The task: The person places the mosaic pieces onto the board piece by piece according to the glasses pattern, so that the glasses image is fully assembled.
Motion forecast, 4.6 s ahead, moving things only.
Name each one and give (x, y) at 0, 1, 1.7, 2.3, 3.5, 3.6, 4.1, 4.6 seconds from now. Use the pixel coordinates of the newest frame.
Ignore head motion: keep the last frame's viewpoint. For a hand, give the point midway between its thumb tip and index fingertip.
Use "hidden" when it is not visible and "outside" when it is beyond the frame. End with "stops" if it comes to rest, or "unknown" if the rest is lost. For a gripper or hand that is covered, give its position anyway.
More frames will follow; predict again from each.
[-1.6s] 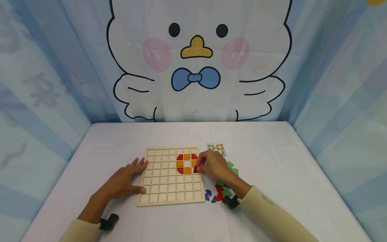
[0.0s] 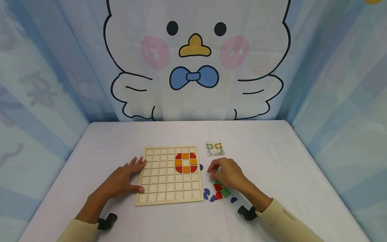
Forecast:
blue semicircle tile: (207, 191) (208, 190) (197, 175) (193, 178) stops
blue semicircle tile: (201, 167) (201, 167) hidden hidden (202, 169) (202, 168) (199, 176) (195, 184)
right hand: (210, 175) (208, 189) (197, 172) (193, 175) (202, 167) (203, 167) (200, 174) (196, 182)

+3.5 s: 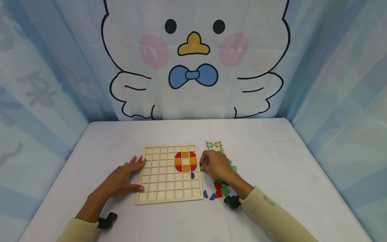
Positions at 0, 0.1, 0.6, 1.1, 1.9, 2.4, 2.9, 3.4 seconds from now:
blue semicircle tile: (201, 167) (201, 167) (198, 175) (194, 183) stops
right hand: (202, 166) (203, 166) (199, 173) (196, 181) (201, 180) (208, 189) (207, 193) (204, 188)

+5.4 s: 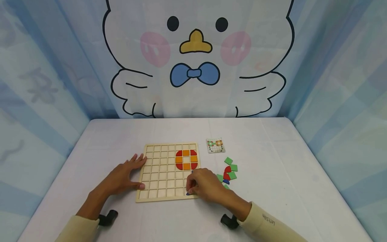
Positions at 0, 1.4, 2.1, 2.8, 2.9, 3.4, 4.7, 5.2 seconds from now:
green square tile: (220, 177) (219, 176) (208, 173) (180, 159) (176, 159) (171, 160) stops
right hand: (189, 191) (219, 176) (210, 171) (181, 158) (178, 157) (173, 157) (203, 166) (220, 178)

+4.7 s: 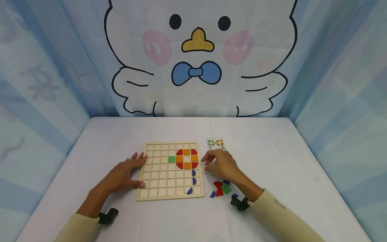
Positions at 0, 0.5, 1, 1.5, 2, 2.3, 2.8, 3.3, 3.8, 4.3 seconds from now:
green square tile: hidden hidden (236, 175) (234, 174) (210, 165) (194, 162) (172, 161) (164, 160) stops
right hand: (204, 165) (220, 177) (230, 177) (235, 175) (213, 164) (197, 161) (174, 158) (166, 157) (169, 158) (186, 158)

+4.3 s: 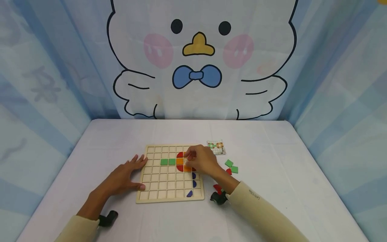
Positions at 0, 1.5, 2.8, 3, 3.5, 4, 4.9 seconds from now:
red quarter-circle tile: (229, 171) (228, 173) (190, 160) (180, 158) (166, 154) stops
right hand: (187, 160) (228, 172) (189, 160) (181, 157) (167, 152) (166, 153) (199, 154)

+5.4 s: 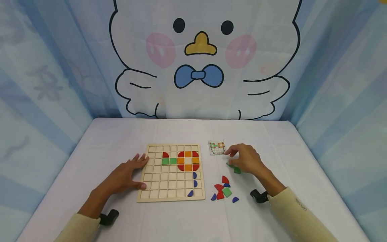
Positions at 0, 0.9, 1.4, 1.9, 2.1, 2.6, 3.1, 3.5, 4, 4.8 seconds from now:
green square tile: (230, 163) (222, 166) (204, 164) (178, 156) (168, 153) (158, 154) stops
right hand: (227, 158) (223, 165) (206, 162) (181, 154) (171, 151) (161, 151) (163, 152) (174, 154) (203, 156) (223, 178)

